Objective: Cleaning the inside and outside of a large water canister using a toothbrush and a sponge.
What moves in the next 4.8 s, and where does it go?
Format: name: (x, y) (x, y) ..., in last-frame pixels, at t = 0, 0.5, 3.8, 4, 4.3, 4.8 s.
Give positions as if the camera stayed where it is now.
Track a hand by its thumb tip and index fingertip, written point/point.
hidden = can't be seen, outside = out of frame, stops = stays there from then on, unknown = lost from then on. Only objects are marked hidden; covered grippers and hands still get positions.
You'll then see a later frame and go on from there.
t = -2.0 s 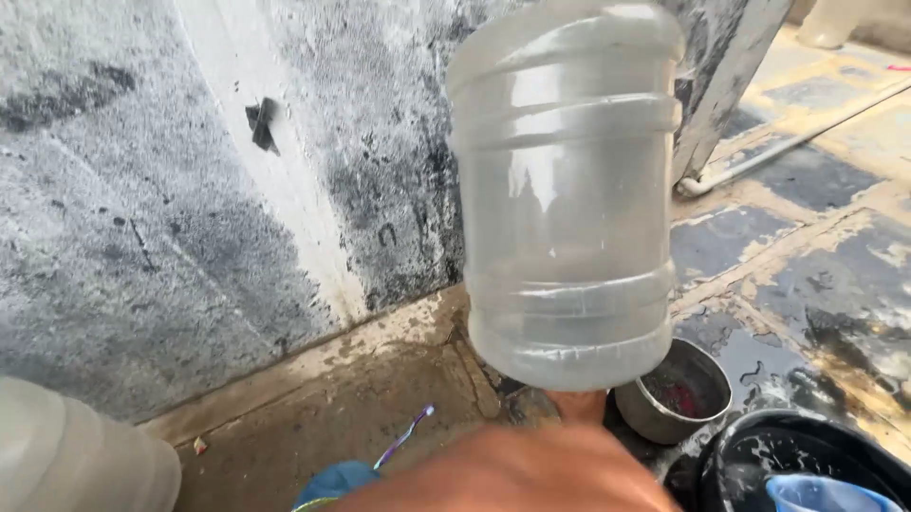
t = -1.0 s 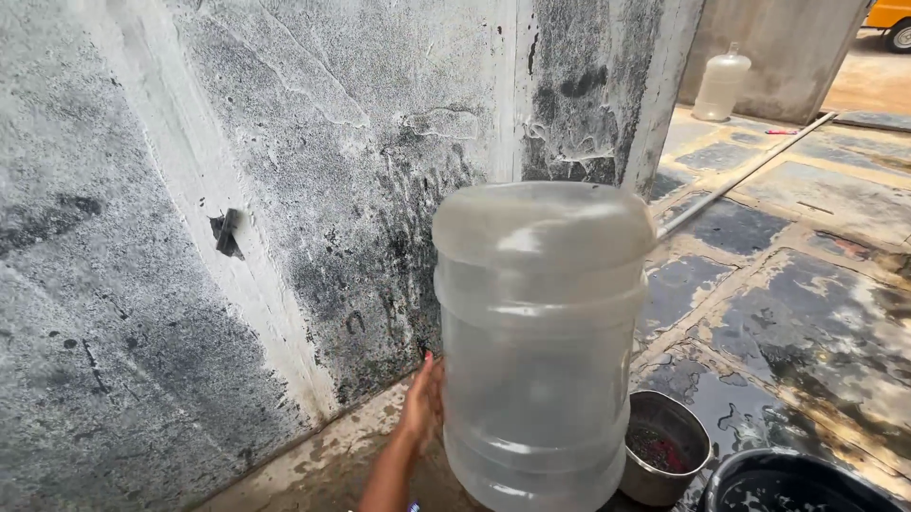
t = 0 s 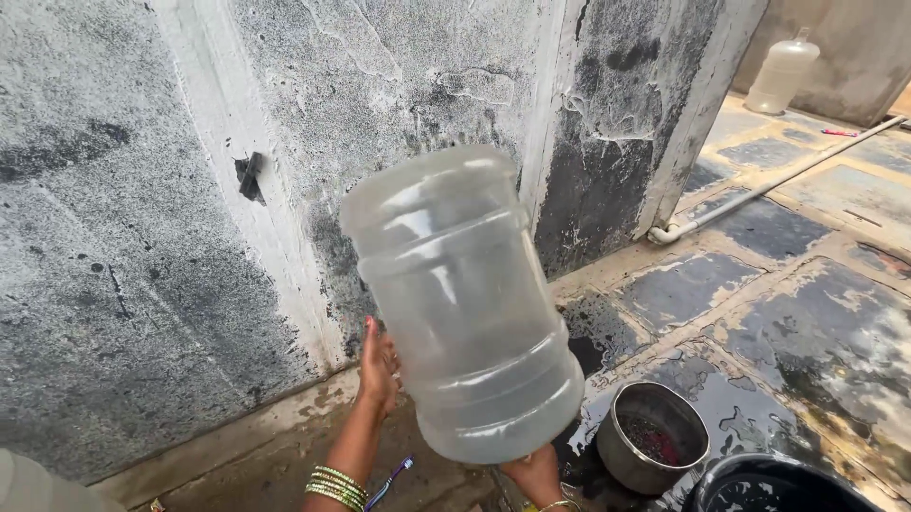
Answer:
large translucent water canister: (463, 306) (449, 282) hidden hidden hidden outside
large translucent water canister: (43, 488) (43, 488) (43, 488) (43, 488) outside (351, 392)
left hand: (358, 322)/(390, 311) (324, 309)/(374, 299) outside outside outside (294, 323)/(277, 323)
right hand: (501, 449)/(512, 426) (521, 444)/(531, 414) unknown

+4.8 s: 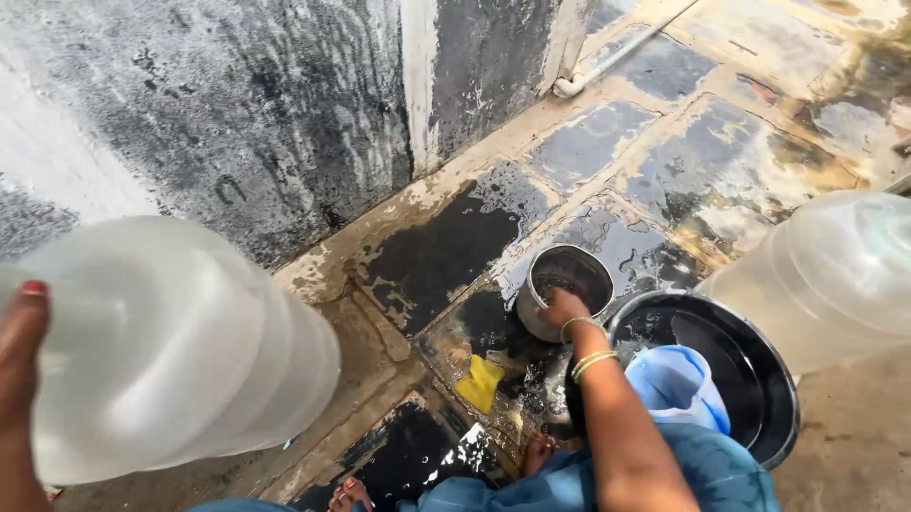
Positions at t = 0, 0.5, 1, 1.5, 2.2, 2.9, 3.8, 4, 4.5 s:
large translucent water canister: (171, 348) (398, 289) (402, 287) (400, 285) (392, 287) (375, 299) (376, 329) stops
handful of dark gravel: hidden hidden hidden hidden (558, 284) (570, 281) (363, 198) (354, 217) (382, 209)
left hand: (39, 284)/(13, 289) (345, 247)/(315, 257) (373, 260)/(343, 268) (374, 257)/(342, 264) (373, 254)/(345, 262) (367, 251)/(336, 254) (318, 224)/(354, 213) (322, 225)/(355, 211) (327, 231)/(363, 222)
right hand: (539, 312)/(549, 294) (540, 314)/(539, 328) (525, 315)/(532, 289) (522, 321)/(527, 320) (561, 270)/(551, 269) (581, 269)/(577, 260) (368, 168)/(356, 176) (358, 187)/(346, 193) (391, 175)/(384, 193)

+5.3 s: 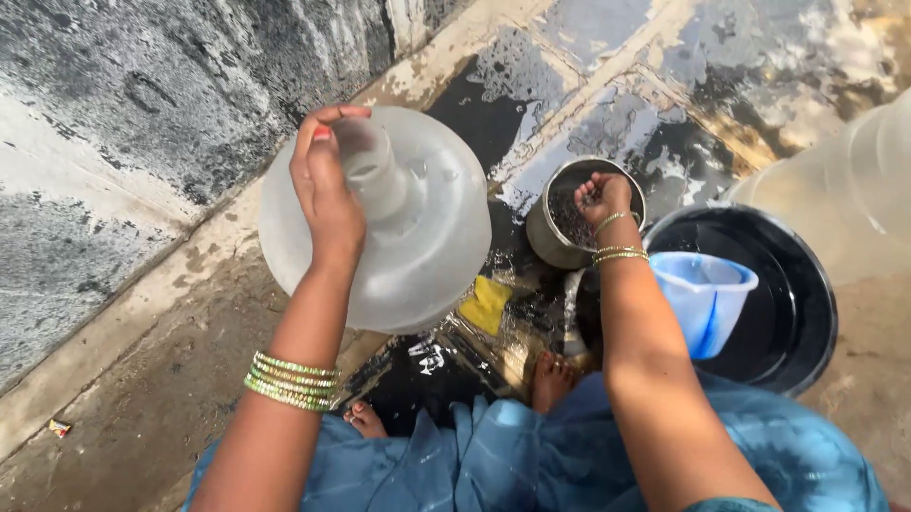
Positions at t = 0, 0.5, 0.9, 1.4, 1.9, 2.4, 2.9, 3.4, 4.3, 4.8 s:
large translucent water canister: (382, 220) (398, 207) (396, 194) (387, 194) (377, 196) (369, 217) (360, 238) stops
handful of dark gravel: hidden hidden hidden (582, 186) (597, 179) (498, 116) (359, 82) (336, 96) hidden hidden
left hand: (322, 135)/(354, 118) (341, 132)/(374, 120) (336, 124)/(363, 116) (318, 121)/(350, 112) (317, 118)/(346, 107) (317, 117)/(358, 113) (309, 115)/(360, 109) (312, 116)/(360, 100) (310, 133)/(358, 127) (294, 142)/(351, 143)
right hand: (607, 174)/(602, 174) (540, 227)/(563, 198) (535, 248)/(542, 238) (592, 166)/(580, 172) (622, 163)/(613, 158) (521, 100)/(510, 87) (360, 46)/(344, 50) (344, 83)/(326, 95) (358, 54)/(374, 101) (575, 197)/(576, 205)

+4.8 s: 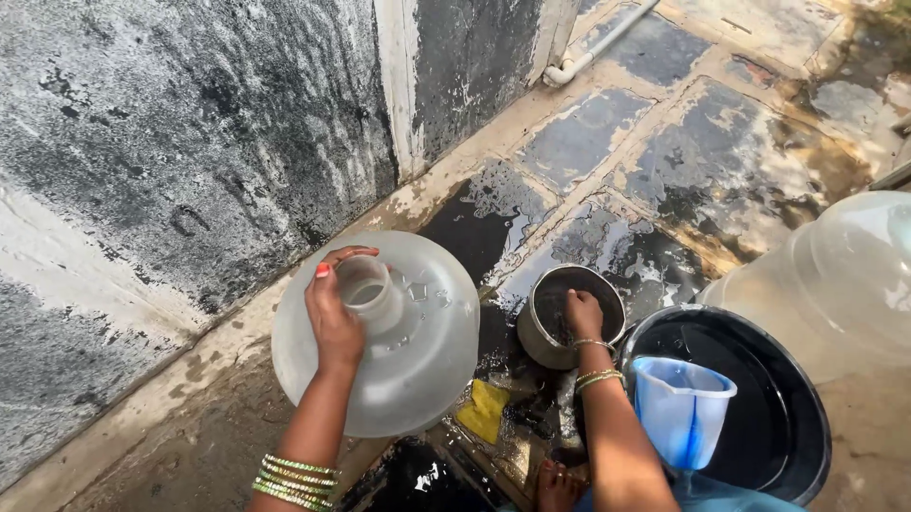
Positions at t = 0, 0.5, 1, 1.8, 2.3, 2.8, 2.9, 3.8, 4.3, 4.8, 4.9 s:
large translucent water canister: (379, 334) (377, 316) (311, 232) (420, 223) (453, 249) (458, 174) (452, 228) (448, 257) (403, 322) (446, 308) (452, 341)
left hand: (324, 258)/(370, 253) (386, 254)/(340, 232) outside (86, 294)/(88, 293) (245, 323)/(266, 333) (213, 297)/(262, 295) (220, 302)/(276, 325) outside outside (200, 294)/(227, 324) (221, 312)/(230, 342)
right hand: (567, 280)/(568, 286) (488, 301)/(499, 290) (586, 203)/(557, 183) (736, 214)/(730, 168) (660, 187)/(657, 183) outside/(859, 56) (707, 140)/(738, 111) (723, 215)/(661, 192) (598, 279)/(566, 275) (597, 250)/(601, 263) (581, 264)/(607, 284)

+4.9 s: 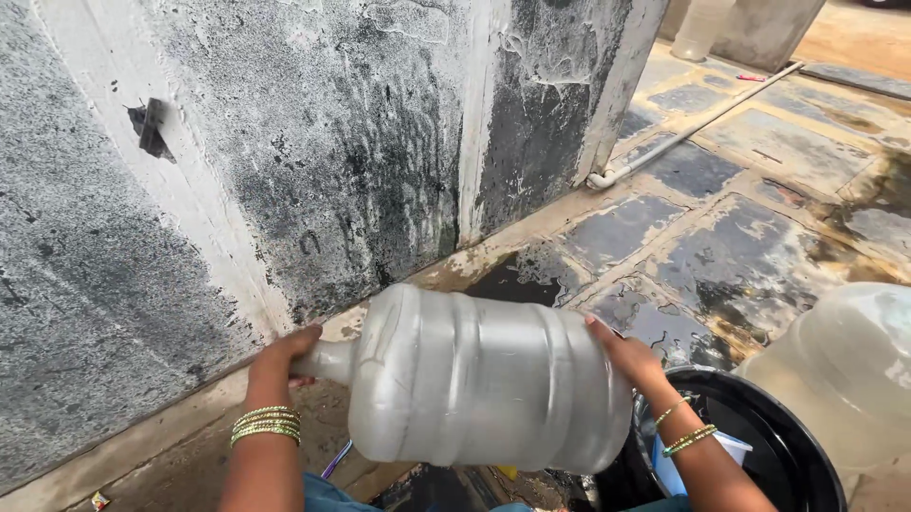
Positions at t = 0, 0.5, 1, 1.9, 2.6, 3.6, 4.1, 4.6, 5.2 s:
large translucent water canister: (484, 378) (540, 239) (507, 343) (489, 367) (510, 271) (496, 305) (503, 211) (494, 324) (522, 215)
left hand: (317, 320)/(314, 348) (288, 272)/(308, 267) (332, 315)/(346, 346) (317, 325)/(331, 356) (289, 268)/(312, 281) (293, 280)/(313, 295) (285, 269)/(279, 259) (299, 290)/(323, 317) (286, 262)/(298, 250)
right hand: (595, 321)/(620, 348) (775, 265)/(718, 232) (628, 281)/(656, 301) (599, 297)/(633, 320) (719, 242)/(675, 232) (641, 245)/(628, 261) (732, 235)/(665, 226) (638, 257)/(640, 277) (764, 225)/(682, 198)

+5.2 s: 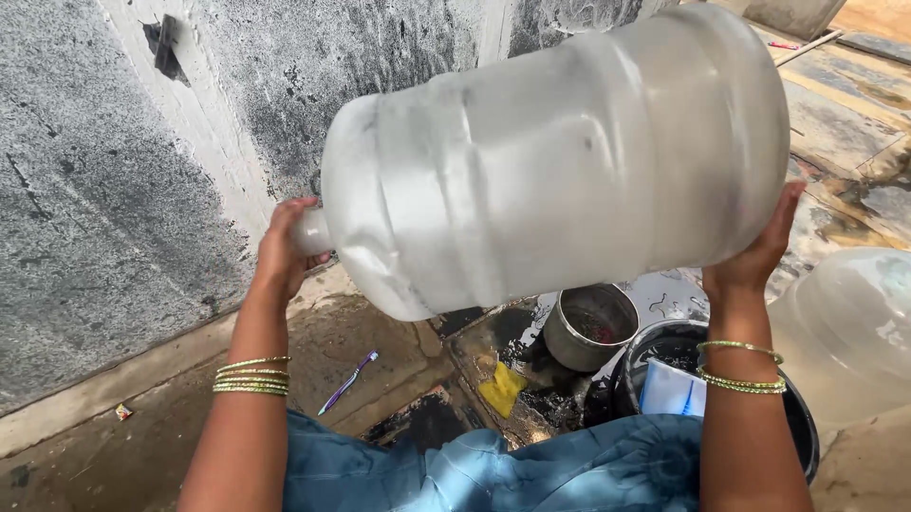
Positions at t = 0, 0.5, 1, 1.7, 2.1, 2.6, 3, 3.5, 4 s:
large translucent water canister: (548, 168) (488, 315) (526, 182) (496, 186) (521, 220) (490, 230) (512, 212) (484, 244) (514, 191)
left hand: (287, 206)/(300, 194) (311, 249)/(318, 283) (265, 200)/(267, 176) (254, 202)/(262, 192) (298, 202)/(313, 211) (298, 216)/(300, 224) (280, 196)/(304, 206) (289, 221)/(304, 236) (267, 198)/(293, 210)
right hand: (823, 192)/(726, 159) (604, 259)/(632, 285) (779, 238)/(723, 191) (725, 225)/(674, 228) (763, 229)/(728, 204) (677, 242)/(652, 250) (773, 242)/(712, 203) (637, 247)/(638, 263) (764, 240)/(724, 205)

